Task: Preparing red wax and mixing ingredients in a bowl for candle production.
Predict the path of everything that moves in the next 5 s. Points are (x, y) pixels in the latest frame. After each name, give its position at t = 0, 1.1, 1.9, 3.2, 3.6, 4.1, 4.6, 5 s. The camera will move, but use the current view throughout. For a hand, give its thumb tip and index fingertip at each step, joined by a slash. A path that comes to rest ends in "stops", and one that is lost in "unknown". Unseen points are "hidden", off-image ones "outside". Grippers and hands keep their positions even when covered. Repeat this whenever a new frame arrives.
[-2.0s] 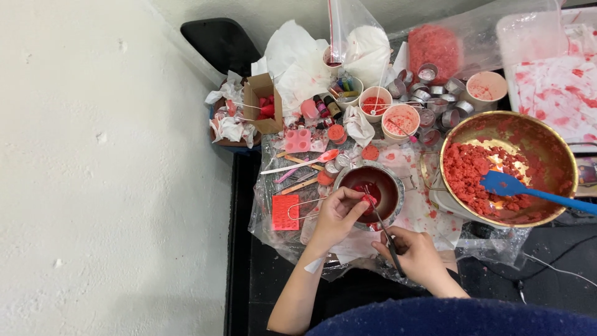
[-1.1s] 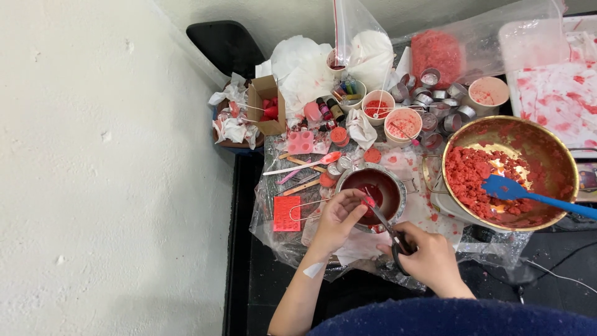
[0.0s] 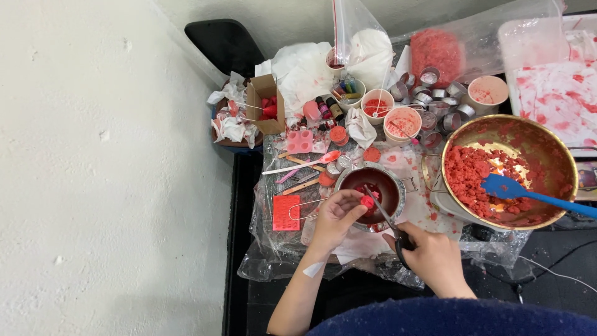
black-handled scissors: (396, 231) (388, 238) (392, 232) (405, 230) (391, 234) (389, 237) (401, 242) (386, 242)
left hand: (364, 209)/(361, 196) (358, 202)/(357, 191) (360, 194)/(359, 174) (369, 216)/(367, 202) (367, 209)/(364, 195) (375, 211)/(372, 200) (368, 211)/(364, 196) (375, 207)/(385, 197)
right hand: (385, 241)/(399, 230) (373, 253)/(383, 237) (402, 234)/(383, 247) (420, 233)/(393, 245) (398, 242)/(381, 249) (374, 248)/(383, 246) (384, 251)/(397, 222) (374, 247)/(389, 223)

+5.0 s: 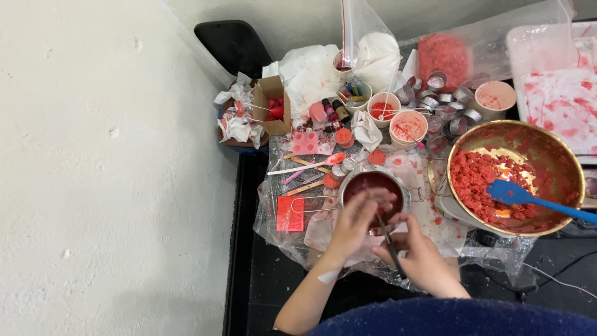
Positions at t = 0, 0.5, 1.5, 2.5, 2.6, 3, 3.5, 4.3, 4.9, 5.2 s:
black-handled scissors: (389, 243) (400, 249) (325, 204) hidden hidden hidden hidden hidden hidden hidden
zip bag of white wax flakes: (375, 55) (375, 55) (375, 55) (375, 55) (375, 55) (376, 72) (384, 57) (288, 208) (274, 219) (277, 233)
left hand: (380, 207)/(389, 198) (367, 183)/(371, 183) (342, 214)/(327, 164) (337, 104)/(336, 102) (344, 76)/(344, 73) (361, 55)/(365, 59) (363, 70)/(365, 68) (268, 175)/(275, 174) (249, 199)/(252, 210) (253, 209)/(256, 221)
right hand: (377, 247)/(393, 223) (413, 260)/(392, 246) (346, 219)/(342, 197) (358, 55)/(379, 51) (351, 25)/(381, 11) (363, 39)/(370, 47) (403, 16)/(406, 20) (258, 151)/(267, 153) (257, 191)/(259, 194) (264, 193)/(270, 200)

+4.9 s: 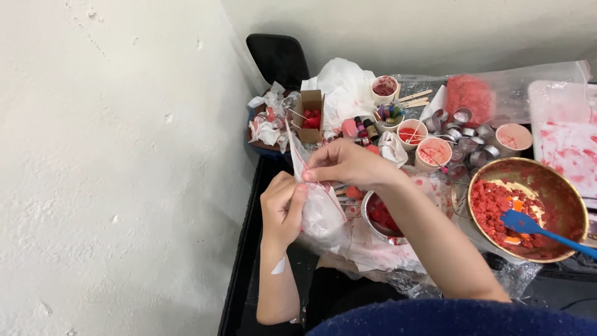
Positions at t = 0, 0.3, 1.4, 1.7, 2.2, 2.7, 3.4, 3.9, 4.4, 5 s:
zip bag of white wax flakes: (319, 207) (316, 224) (340, 216) (331, 209) (337, 196) (360, 209) (354, 211) (367, 213) (371, 218) (372, 204)
small metal melting pot: (387, 215) (387, 215) (393, 218) (393, 215) (416, 225) (421, 229) stops
left hand: (305, 184)/(303, 195) (307, 193)/(304, 206) (321, 136)/(318, 152) (287, 141)/(313, 164) (234, 108)/(288, 121) (309, 133)/(334, 142) (357, 187)/(347, 196) (358, 193)/(353, 204) (366, 198)/(363, 213) (324, 204)/(312, 216)
right hand: (308, 179)/(307, 183) (310, 184)/(312, 191) (357, 208)/(362, 201) (359, 205)/(364, 198) (396, 195)/(406, 193) (344, 236)/(347, 226) (360, 197)/(362, 198) (368, 194)/(367, 201) (377, 194)/(364, 203) (407, 191)/(408, 190)

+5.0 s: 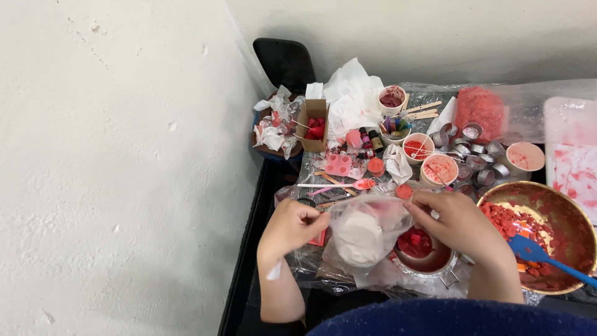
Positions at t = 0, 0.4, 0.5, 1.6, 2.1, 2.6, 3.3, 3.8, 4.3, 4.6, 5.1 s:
zip bag of white wax flakes: (364, 233) (368, 226) (368, 227) (368, 249) (379, 230) (369, 226) (368, 222) (388, 229) (385, 234) (382, 231) (378, 226)
long white spoon with red-stained tip: (336, 186) (339, 186) (339, 186) (428, 226) (486, 267) (403, 252) (386, 239) (425, 245) (471, 250) (495, 254) (511, 260)
left hand: (322, 214)/(309, 226) (332, 188)/(331, 182) (331, 188)/(331, 185) (385, 221)/(367, 173) (388, 270)/(346, 185) (367, 270)/(341, 194) (370, 252)/(345, 194) (385, 259)/(374, 203) (384, 261)/(378, 208) (379, 261)/(377, 212) (370, 255)/(368, 208)
right hand: (407, 208)/(409, 206) (399, 197)/(401, 196) (399, 196)/(401, 195) (388, 207)/(389, 185) (451, 215)/(449, 224) (399, 225)/(405, 218) (387, 223)/(388, 221) (434, 227)/(426, 228) (488, 237)/(482, 237) (519, 244)/(511, 245) (530, 255)/(523, 255)

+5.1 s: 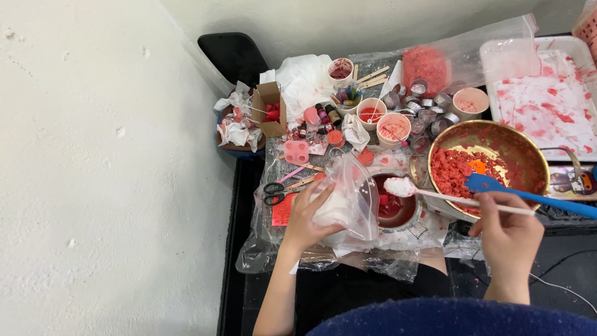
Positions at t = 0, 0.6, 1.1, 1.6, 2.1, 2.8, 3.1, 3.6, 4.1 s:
zip bag of white wax flakes: (346, 201) (344, 199) (346, 202) (359, 205) (358, 205) (348, 200) (347, 199) (350, 202) (344, 206)
long white spoon with red-stained tip: (457, 200) (470, 195) (354, 204) (376, 214) (420, 206) (463, 207) (442, 210) (397, 209) (358, 212)
left hand: (345, 230)/(333, 186) (346, 230)/(324, 181) (354, 232)/(324, 178) (364, 240)/(350, 189) (361, 236)/(345, 188) (349, 221)/(332, 188) (348, 221)/(332, 188) (354, 231)/(334, 188) (359, 239)/(339, 195)
right hand: (485, 196)/(481, 198) (500, 203)/(492, 205) (365, 208)/(366, 202) (388, 205)/(390, 216) (443, 203)/(435, 210) (490, 211)/(485, 212) (453, 228)/(450, 213) (417, 215)/(419, 207) (362, 217)/(368, 215)

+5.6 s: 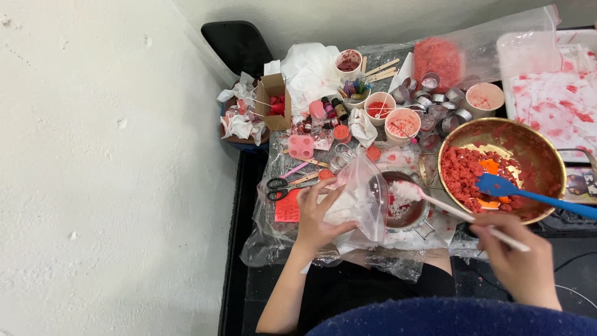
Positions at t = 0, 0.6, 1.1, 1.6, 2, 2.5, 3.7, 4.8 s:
zip bag of white wax flakes: (356, 200) (356, 203) (357, 203) (360, 203) (360, 205) (362, 205) (362, 202) (343, 199)
long white spoon with red-stained tip: (457, 213) (412, 214) (416, 211) (378, 215) (376, 218) (431, 212) (459, 216) (428, 230)
left hand: (360, 228)/(342, 188) (361, 235)/(343, 191) (363, 233)/(341, 194) (365, 234)/(344, 195) (366, 235)/(348, 196) (370, 247)/(346, 189) (369, 244)/(340, 177) (361, 240)/(317, 176)
right hand: (483, 226)/(485, 221) (427, 227)/(425, 220) (431, 219)/(430, 216) (393, 224)/(393, 221) (391, 215)/(387, 220) (460, 211)/(456, 215) (477, 235)/(476, 227) (445, 245)/(438, 241)

